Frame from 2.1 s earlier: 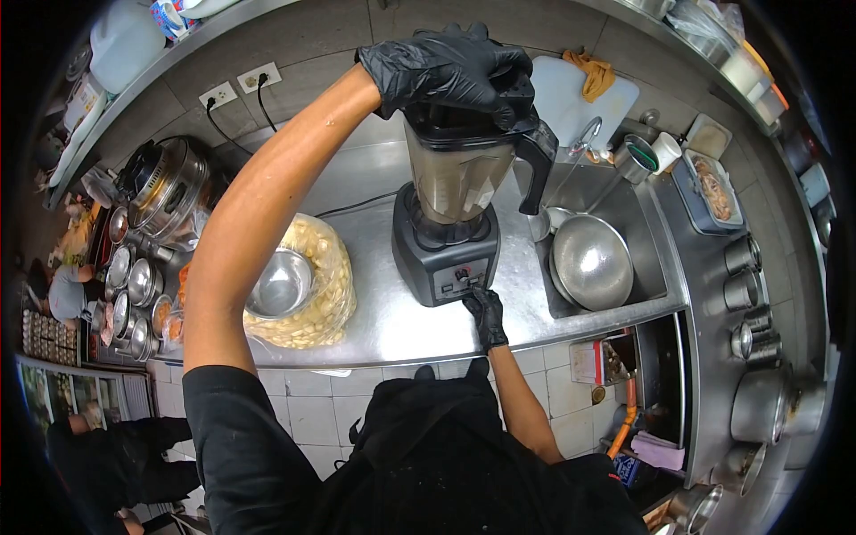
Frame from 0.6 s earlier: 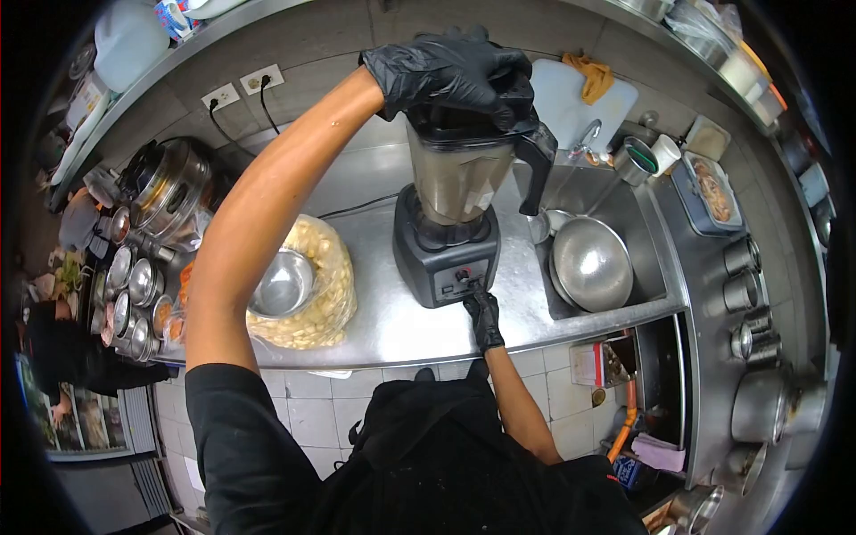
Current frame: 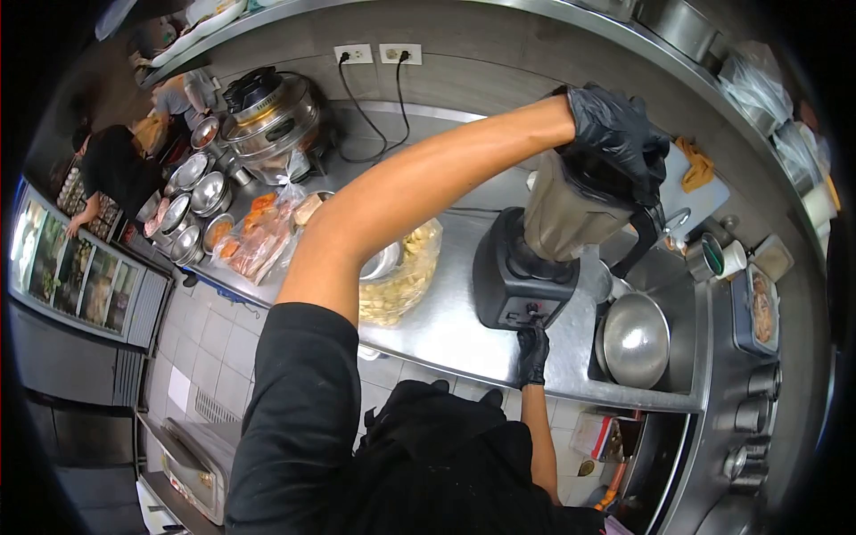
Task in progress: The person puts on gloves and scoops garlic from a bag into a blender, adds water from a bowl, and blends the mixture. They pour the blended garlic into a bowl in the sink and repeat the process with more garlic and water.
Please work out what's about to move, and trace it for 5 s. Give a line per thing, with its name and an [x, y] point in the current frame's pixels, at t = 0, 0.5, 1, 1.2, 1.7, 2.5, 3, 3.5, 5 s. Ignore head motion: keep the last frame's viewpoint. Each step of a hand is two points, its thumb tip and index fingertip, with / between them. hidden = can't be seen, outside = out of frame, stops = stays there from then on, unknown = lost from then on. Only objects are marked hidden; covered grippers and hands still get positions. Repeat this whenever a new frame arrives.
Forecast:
black blender lid: [609, 167] [611, 167] [610, 170] [610, 168] [610, 168] [610, 167] [614, 165] [627, 137] [578, 57]
clear blender jar with black handle: [571, 214] [571, 214] [571, 214] [571, 214] [571, 214] [571, 214] [582, 219] [590, 212] [577, 204]
left hand: [643, 193]/[652, 149] [638, 190]/[660, 141] [642, 193]/[658, 144] [642, 190]/[658, 143] [642, 193]/[655, 144] [638, 189]/[658, 143] [631, 186]/[658, 145] [653, 148]/[655, 100] [561, 26]/[572, 20]
right hand: [539, 321]/[532, 316] [536, 321]/[524, 322] [516, 312]/[504, 321] [516, 312]/[505, 321] [515, 312]/[504, 323] [535, 325]/[524, 329] [657, 220]/[676, 207] [671, 178]/[667, 164] [594, 165]/[588, 157]

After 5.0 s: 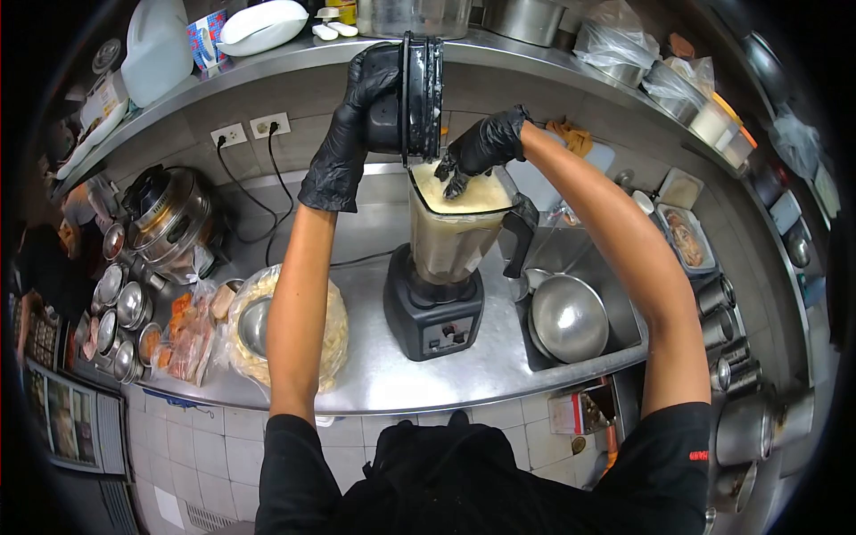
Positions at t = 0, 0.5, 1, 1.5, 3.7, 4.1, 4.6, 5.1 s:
black blender lid: [405, 98] [393, 90] [407, 86] hidden [379, 228] [374, 226] [352, 277] [343, 332]
clear blender jar with black handle: [455, 230] [455, 230] [455, 230] [455, 230] [658, 297] [646, 323] [629, 332] [614, 319]
left hand: [381, 75]/[395, 62] [345, 65]/[362, 45] [391, 67]/[380, 40] unknown
right hand: [451, 189]/[447, 181] [470, 119]/[457, 142] [577, 122]/[547, 113] [568, 315]/[564, 329] [687, 316]/[684, 312] [659, 314]/[654, 308] [629, 307]/[629, 303] [597, 295]/[598, 293]

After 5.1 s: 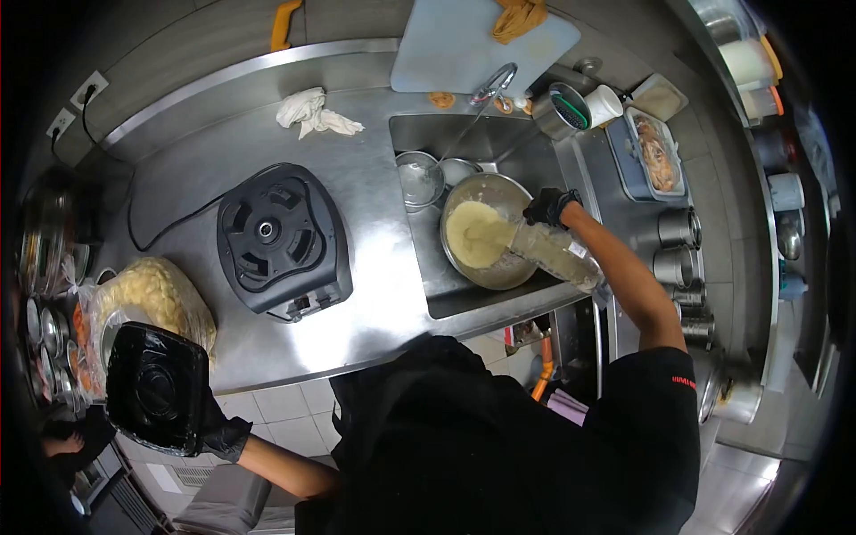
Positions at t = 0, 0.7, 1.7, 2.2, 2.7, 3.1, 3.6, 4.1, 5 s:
black blender lid: [156, 388] [178, 379] [210, 388] [193, 348] [245, 351] [244, 357] [226, 359] [235, 386] [251, 377]
clear blender jar with black handle: [551, 253] [540, 243] [522, 235] [548, 237] [317, 116] [222, 168] [192, 205] [237, 179] [237, 179]
left hand: [154, 385]/[125, 379] [173, 382]/[153, 373] [197, 389]/[175, 376] [180, 358]/[159, 339] [200, 392]/[197, 356] [200, 391]/[198, 359] [225, 356]/[221, 334] [259, 371]/[232, 363] [274, 359]/[245, 344]
right hand: [530, 218]/[533, 214] [515, 210]/[518, 207] [508, 214]/[514, 202] [560, 282]/[583, 261] [480, 175]/[484, 134] [258, 197]/[258, 137] [396, 242]/[395, 196] [479, 231]/[491, 234] [504, 216]/[501, 212]

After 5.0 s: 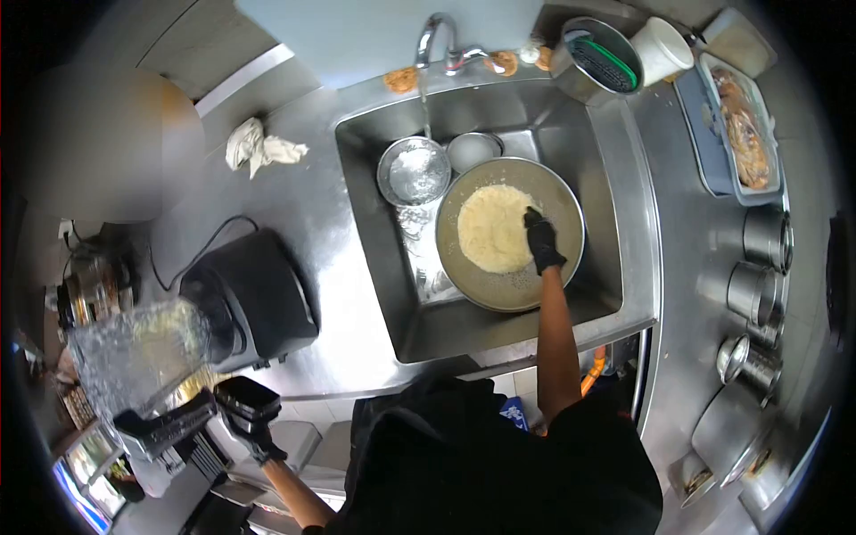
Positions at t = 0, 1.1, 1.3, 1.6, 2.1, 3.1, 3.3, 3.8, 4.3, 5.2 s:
black blender lid: [247, 401] [248, 369] stops
small steel bowl: [159, 389] [159, 389] [159, 389] [168, 375] [131, 375] [161, 363] [162, 361] [128, 382] [67, 455] [132, 413]
left hand: [244, 406]/[228, 390] [209, 421]/[196, 414] [179, 439]/[165, 440] [173, 431]/[165, 431] [179, 419]/[173, 424] [166, 417]/[152, 414] [148, 432]/[135, 428] [123, 407]/[105, 398] unknown
right hand: [526, 214]/[526, 206] [271, 411]/[265, 406] [157, 431]/[150, 422] [154, 379]/[141, 364] [128, 372]/[109, 374] [158, 371]/[163, 369] [158, 363]/[161, 367] [132, 374]/[134, 374] unknown

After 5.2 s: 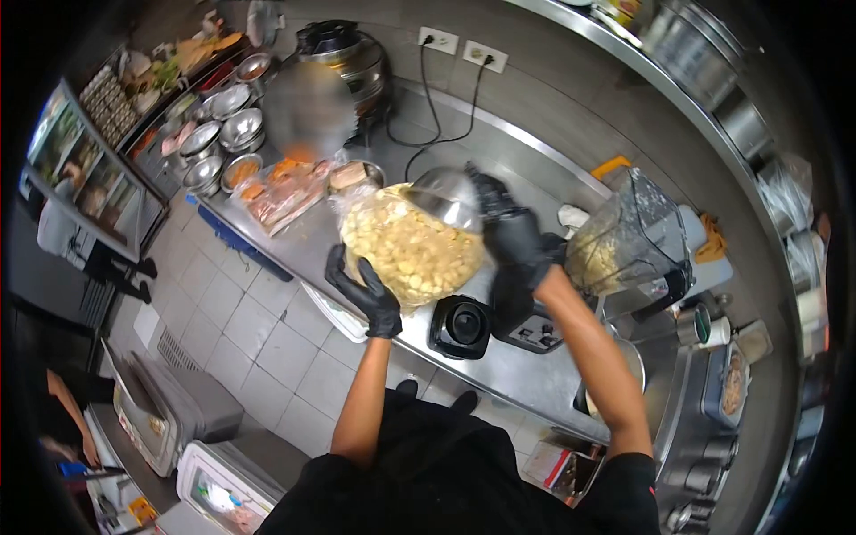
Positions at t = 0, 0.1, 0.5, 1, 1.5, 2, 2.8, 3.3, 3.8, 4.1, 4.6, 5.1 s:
small steel bowl: [447, 198] [410, 213] [415, 227] [418, 227] [444, 214] [547, 163] [681, 196] [410, 219] [438, 224] [420, 240] [424, 229] [461, 188]
left hand: [367, 253]/[346, 243] [375, 272]/[348, 263] [383, 255]/[351, 248] [407, 249]/[371, 231] [451, 203]/[430, 168] [577, 163]/[556, 126] [623, 176]/[617, 167] [434, 298]/[374, 269] [452, 265]/[391, 239] [438, 266]/[378, 242] [416, 256]/[387, 224] [478, 192]/[457, 153]
right hand: [498, 211]/[478, 168] [444, 215]/[423, 179] [434, 236]/[422, 198] [442, 246]/[440, 245] [460, 209]/[451, 210] [566, 176]/[551, 179] [705, 229]/[705, 187] [452, 223]/[424, 191] [466, 234]/[442, 198] [437, 244]/[427, 207] [443, 237]/[442, 243] [479, 195]/[469, 197]

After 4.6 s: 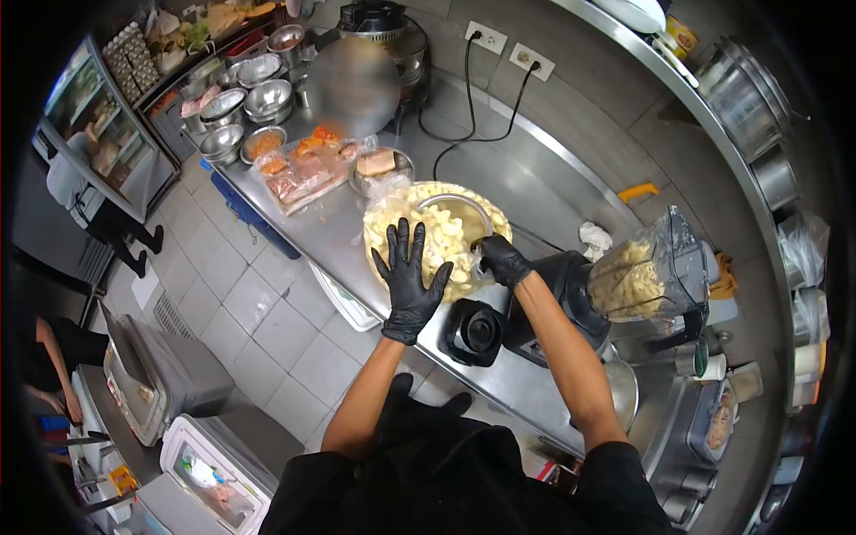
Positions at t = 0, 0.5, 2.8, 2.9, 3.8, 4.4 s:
small steel bowl: [452, 230] [499, 196] hidden hidden [446, 228] [446, 228]
steel pot: hidden hidden [575, 336] [592, 335] [680, 351] [738, 342]
left hand: [447, 260]/[422, 223] [521, 205]/[505, 161] [435, 338]/[418, 338] [444, 367]/[430, 370] [656, 348]/[659, 350] [723, 363]/[715, 345]
right hand: [472, 242]/[469, 248] [516, 206]/[507, 206] [568, 349]/[568, 347] [579, 349]/[581, 348] [693, 381]/[692, 381] [763, 372]/[760, 367]

